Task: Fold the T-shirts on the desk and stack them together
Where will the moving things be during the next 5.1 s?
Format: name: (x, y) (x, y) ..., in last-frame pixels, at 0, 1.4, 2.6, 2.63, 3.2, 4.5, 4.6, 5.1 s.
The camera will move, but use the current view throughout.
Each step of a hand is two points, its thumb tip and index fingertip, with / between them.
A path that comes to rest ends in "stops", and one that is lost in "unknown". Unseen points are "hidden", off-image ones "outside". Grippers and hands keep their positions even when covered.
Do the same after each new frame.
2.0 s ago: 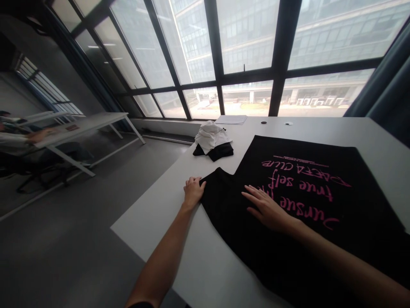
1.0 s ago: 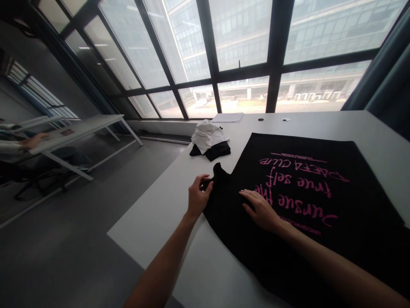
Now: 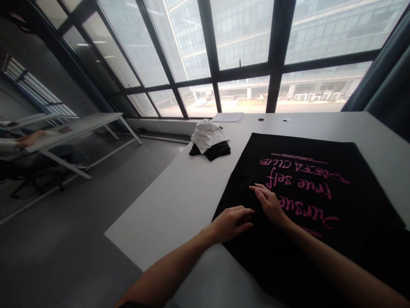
left hand: (252, 226)/(256, 214) (239, 188)/(240, 176) (237, 181)/(237, 171) (237, 180)/(237, 170) (247, 193)/(247, 178) (241, 189)/(240, 176) unknown
right hand: (256, 189)/(249, 187) (248, 207)/(242, 196) (250, 201)/(247, 189) (250, 201)/(247, 189) (250, 202)/(248, 189) (251, 196)/(249, 183) (252, 191)/(248, 178) (246, 190)/(244, 178)

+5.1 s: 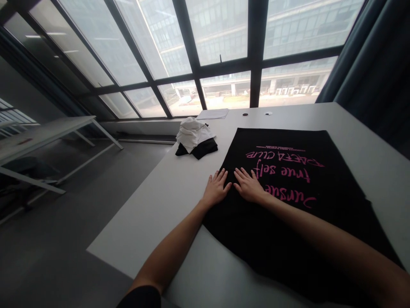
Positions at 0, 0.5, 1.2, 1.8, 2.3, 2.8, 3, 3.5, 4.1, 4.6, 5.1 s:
black T-shirt with pink lettering: (284, 182) (284, 182) (284, 182) (284, 182) (277, 178) stops
right hand: (235, 184)/(233, 173) (295, 180)/(289, 167) (314, 211)/(313, 194) (309, 217)/(306, 198) (308, 217)/(305, 199) (308, 217)/(306, 198) (308, 217)/(307, 198) (322, 194)/(327, 181) (324, 195)/(330, 180) (334, 194)/(342, 183) (331, 195)/(341, 185)

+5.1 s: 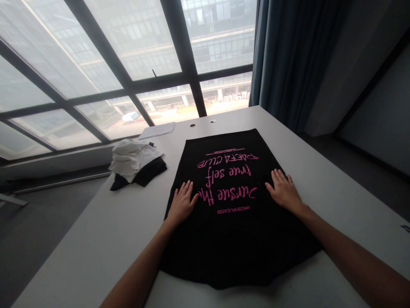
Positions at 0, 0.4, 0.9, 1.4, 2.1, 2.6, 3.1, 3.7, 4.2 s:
left hand: (197, 194)/(193, 182) (197, 194)/(193, 182) (197, 194)/(192, 181) (196, 192)/(190, 179) (196, 240)/(202, 219) (185, 280)/(194, 268) (183, 277)/(190, 275) (184, 203)/(187, 203) (172, 201)/(172, 203)
right hand: (268, 183)/(272, 172) (268, 183)/(272, 171) (268, 183)/(272, 171) (269, 180)/(273, 168) (274, 225)/(265, 207) (299, 262)/(287, 243) (302, 260)/(293, 254) (280, 191)/(278, 192) (283, 189)/(285, 187)

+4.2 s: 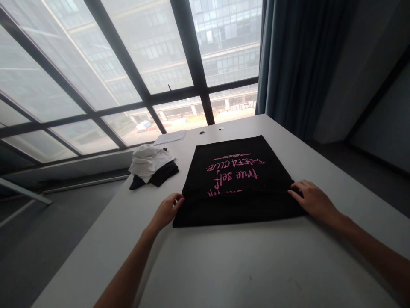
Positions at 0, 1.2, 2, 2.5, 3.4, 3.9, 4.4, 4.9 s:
black T-shirt with pink lettering: (234, 181) (234, 173) (233, 168) stops
left hand: (185, 199)/(184, 201) (190, 183)/(189, 185) (192, 174)/(191, 176) (193, 173)/(192, 175) (237, 182)/(236, 172) (237, 180)/(235, 172) (211, 174)/(209, 168) (209, 171)/(207, 166)
right hand: (289, 191)/(290, 190) (277, 172)/(279, 172) (272, 163)/(273, 163) (272, 162)/(273, 162) (239, 177)/(239, 169) (258, 167)/(262, 159) (263, 169)/(266, 162) (267, 168)/(271, 162)

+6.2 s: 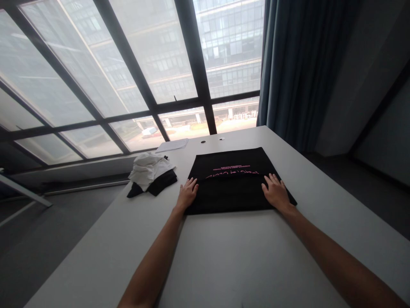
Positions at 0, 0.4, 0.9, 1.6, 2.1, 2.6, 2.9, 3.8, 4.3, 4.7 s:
black T-shirt with pink lettering: (233, 180) (233, 180) (233, 180) (232, 181) (233, 212) (237, 223) (237, 224) (233, 192) stops
left hand: (197, 185)/(197, 179) (190, 207)/(193, 196) (179, 215)/(183, 205) (178, 213)/(184, 211) (158, 265)/(168, 262) (157, 292)/(168, 279) (155, 286)/(164, 278) (178, 179)/(177, 177) (189, 175)/(187, 176) (191, 176)/(188, 173)
right hand: (265, 184)/(266, 177) (275, 204)/(271, 190) (301, 200)/(294, 189) (295, 205)/(287, 204) (328, 251)/(315, 246) (346, 273)/(328, 262) (346, 268)/(332, 258) (282, 161)/(280, 162) (274, 164)/(273, 165) (270, 164)/(270, 163)

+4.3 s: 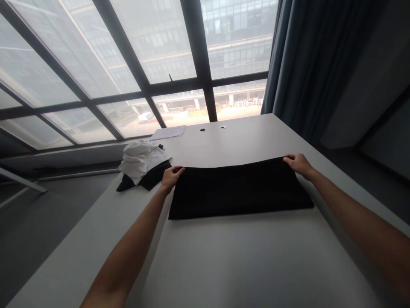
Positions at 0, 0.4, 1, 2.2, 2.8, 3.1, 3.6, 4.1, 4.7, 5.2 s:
left hand: (186, 168)/(184, 168) (188, 168)/(184, 165) (234, 177)/(235, 167) (206, 170)/(204, 164) (239, 183)/(239, 174) (245, 185)/(243, 175) (248, 189)/(245, 177) unknown
right hand: (284, 158)/(281, 159) (278, 158)/(278, 157) (236, 175)/(235, 166) unknown

